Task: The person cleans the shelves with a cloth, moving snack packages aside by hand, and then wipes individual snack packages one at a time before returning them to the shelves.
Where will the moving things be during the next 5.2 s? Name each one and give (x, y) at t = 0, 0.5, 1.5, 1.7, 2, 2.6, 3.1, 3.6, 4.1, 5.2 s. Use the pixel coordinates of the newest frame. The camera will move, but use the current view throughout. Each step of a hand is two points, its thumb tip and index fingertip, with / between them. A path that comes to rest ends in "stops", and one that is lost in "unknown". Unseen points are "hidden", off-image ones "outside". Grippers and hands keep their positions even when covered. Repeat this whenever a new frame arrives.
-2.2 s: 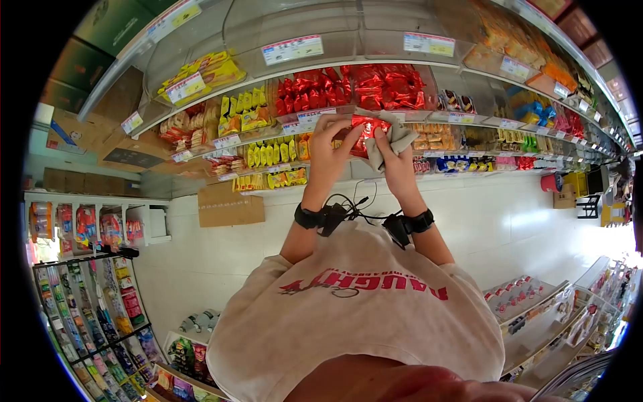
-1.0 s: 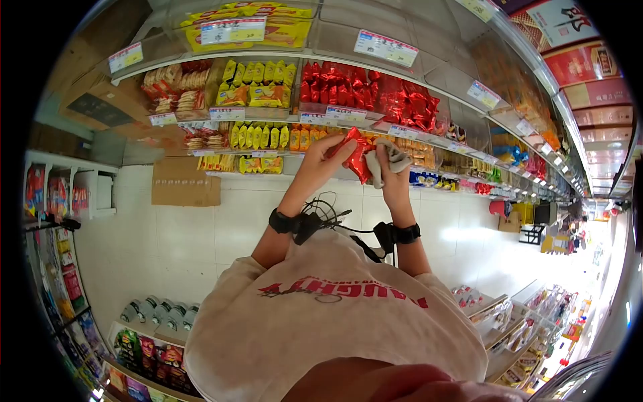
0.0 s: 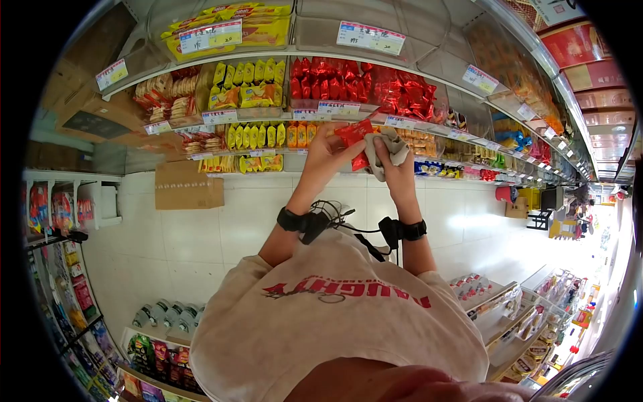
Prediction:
grey cloth: (387, 152) (410, 147) (442, 127) (443, 119) (431, 99) (354, 74) (354, 85) (380, 103) (385, 118) (464, 168)
red foil snack packet: (355, 142) (378, 139) (427, 107) (421, 107) hidden hidden hidden hidden hidden hidden
red foil snack packet: hidden hidden hidden hidden hidden hidden hidden (348, 88) (364, 95) (448, 165)
left hand: (359, 143)/(347, 121) (376, 152)/(373, 142) (431, 108)/(430, 107) (436, 86)/(434, 83) (428, 96)/(425, 93) (329, 69)/(328, 58) (330, 67)/(323, 60) (348, 90)/(341, 81) (358, 83)/(372, 100) (452, 175)/(448, 160)
right hand: (376, 144)/(374, 140) (398, 138)/(398, 135) (438, 132)/(454, 112) (440, 128)/(451, 105) (431, 99)/(439, 85) (349, 70)/(354, 56) (355, 82)/(357, 71) (372, 92)/(370, 90) (384, 118)/(386, 98) (466, 165)/(459, 153)

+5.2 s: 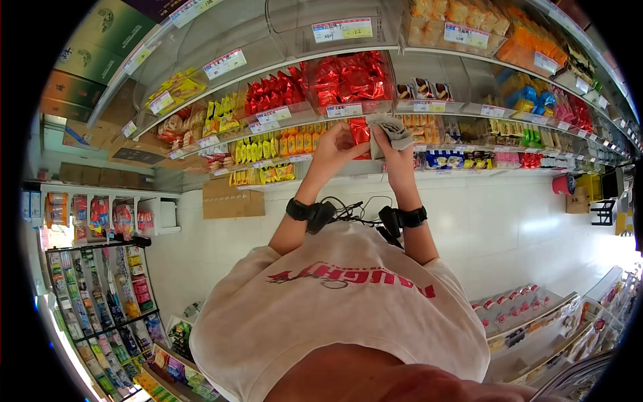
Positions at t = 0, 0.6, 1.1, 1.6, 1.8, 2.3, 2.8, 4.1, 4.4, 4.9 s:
grey cloth: (389, 135) (317, 137) (281, 140) (249, 138) (257, 158) (307, 151) (419, 152) (342, 127) (361, 102) (341, 82)
red foil snack packet: (359, 137) (303, 144) (257, 152) (235, 149) (244, 142) (279, 140) (366, 151) (313, 131) (327, 108) (331, 91)
left hand: (366, 147)/(360, 131) (302, 134)/(302, 124) (257, 148)/(256, 138) (233, 147)/(225, 137) (229, 142)/(259, 141) (265, 141)/(278, 125) (365, 158)/(362, 141) (309, 139)/(311, 129) (323, 116)/(324, 111) (332, 66)/(335, 59)
right hand: (382, 130)/(382, 120) (304, 134)/(308, 115) (268, 141)/(274, 132) (241, 145)/(248, 135) (254, 160)/(249, 138) (293, 150)/(299, 130) (412, 150)/(406, 142) (325, 120)/(330, 116) (344, 102)/(352, 93) (347, 94)/(345, 63)

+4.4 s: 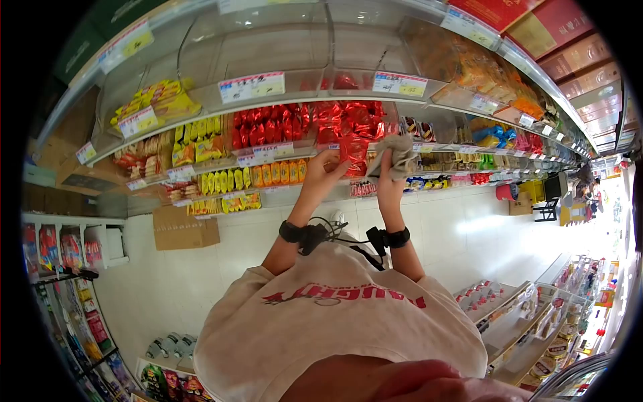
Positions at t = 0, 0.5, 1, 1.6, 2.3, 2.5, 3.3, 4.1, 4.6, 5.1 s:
grey cloth: (393, 156) (368, 129) (334, 139) (281, 121) (288, 125) (308, 128) (400, 171) (427, 189) (366, 210) (273, 231)
red foil snack packet: (353, 155) (346, 132) hidden hidden hidden hidden hidden hidden hidden hidden
red foil snack packet: hidden hidden hidden hidden (276, 122) (278, 133) (374, 150) (429, 201) (334, 196) (313, 208)
left hand: (349, 164)/(347, 157) (352, 106)/(353, 98) (307, 132)/(310, 128) (278, 126)/(281, 124) (272, 119)/(277, 117) (278, 124)/(288, 124) (380, 155)/(369, 142) (434, 197)/(426, 195) (339, 196)/(336, 184) (268, 214)/(273, 207)
right hand: (377, 154)/(382, 144) (370, 142)/(377, 111) (337, 144)/(332, 135) (284, 129)/(282, 115) (288, 123)/(290, 105) (299, 128)/(304, 120) (410, 155)/(401, 148) (436, 180)/(420, 174) (363, 199)/(358, 186) (266, 227)/(258, 205)

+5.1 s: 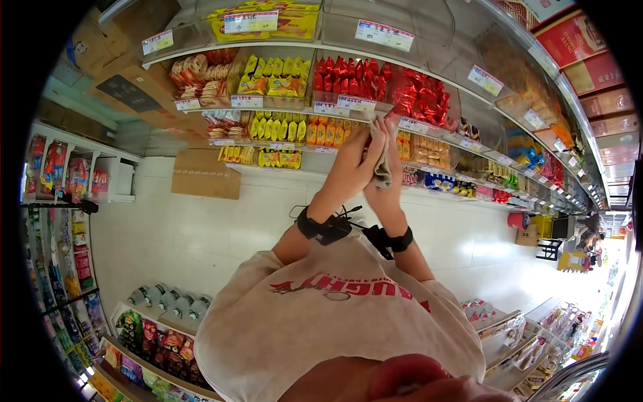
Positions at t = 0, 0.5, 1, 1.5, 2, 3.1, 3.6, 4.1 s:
grey cloth: (381, 156) (415, 166) (454, 188) (484, 200) (479, 204) (433, 147) (457, 143) (455, 113)
red foil snack packet: (414, 148) (395, 153) (435, 162) (476, 180) (478, 177) (406, 132) (425, 131) (434, 107)
left hand: (383, 137)/(380, 137) (391, 140)/(396, 156) (436, 145)/(435, 156) (483, 172)/(475, 170) (477, 182)/(472, 172) (402, 136)/(397, 121) (422, 134)/(417, 123) (445, 96)/(437, 90)
right hand: (372, 152)/(378, 126) (419, 147)/(413, 140) (448, 176)/(447, 162) (484, 196)/(481, 182) (478, 198)/(476, 189) (430, 135)/(426, 130) (462, 132)/(458, 128) (449, 129)/(462, 106)

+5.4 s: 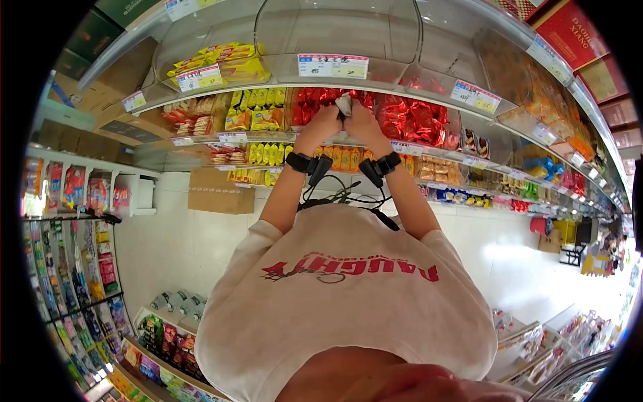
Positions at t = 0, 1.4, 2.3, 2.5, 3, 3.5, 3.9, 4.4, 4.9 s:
grey cloth: (344, 105) (344, 138) (407, 181) (440, 189) (468, 232) (433, 243) (408, 234) (432, 217) (411, 235)
red foil snack packet: hidden (319, 130) (385, 175) (409, 171) (448, 216) (424, 220) (387, 221) (390, 212) (388, 212)
left hand: (340, 119)/(341, 115) (317, 127)/(316, 121) (393, 163)/(390, 155) (415, 162)/(407, 158) (449, 199)/(448, 209) (420, 209)/(414, 211) (392, 214)/(389, 207) (384, 213)/(381, 195) (381, 214)/(373, 195)
right hand: (344, 116)/(349, 105) (339, 119)/(339, 119) (402, 169)/(403, 172) (435, 180)/(428, 176) (465, 221)/(463, 214) (428, 240)/(426, 231) (408, 229)/(408, 211) (422, 219)/(422, 207) (406, 229)/(400, 217)

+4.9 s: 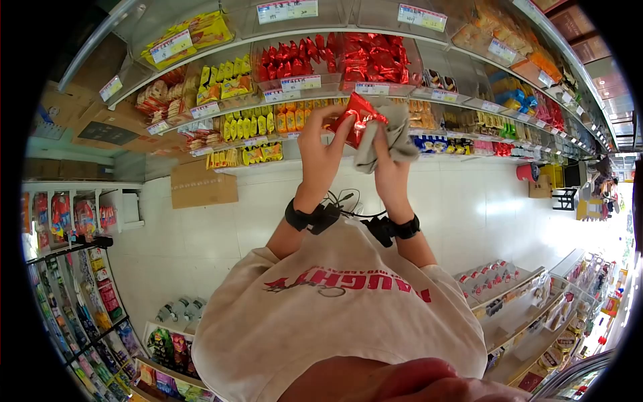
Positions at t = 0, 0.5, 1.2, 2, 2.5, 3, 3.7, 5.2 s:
grey cloth: (387, 139) (364, 123) (326, 116) (337, 120) (376, 127) (416, 148) (445, 144) (383, 77)
red foil snack packet: (359, 120) (335, 121) (295, 116) (301, 133) (331, 121) (402, 113) (422, 122) hidden
left hand: (352, 124)/(340, 105) (334, 126)/(333, 116) (294, 123)/(282, 107) (300, 129)/(299, 124) (324, 112)/(326, 102) (396, 119)/(391, 105) (424, 129)/(413, 108) (369, 73)/(377, 68)
right hand: (380, 131)/(373, 125) (361, 115)/(356, 105) (316, 119)/(319, 111) (325, 110)/(325, 104) (363, 125)/(362, 113) (408, 142)/(407, 126) (444, 134)/(439, 125) (386, 92)/(384, 62)

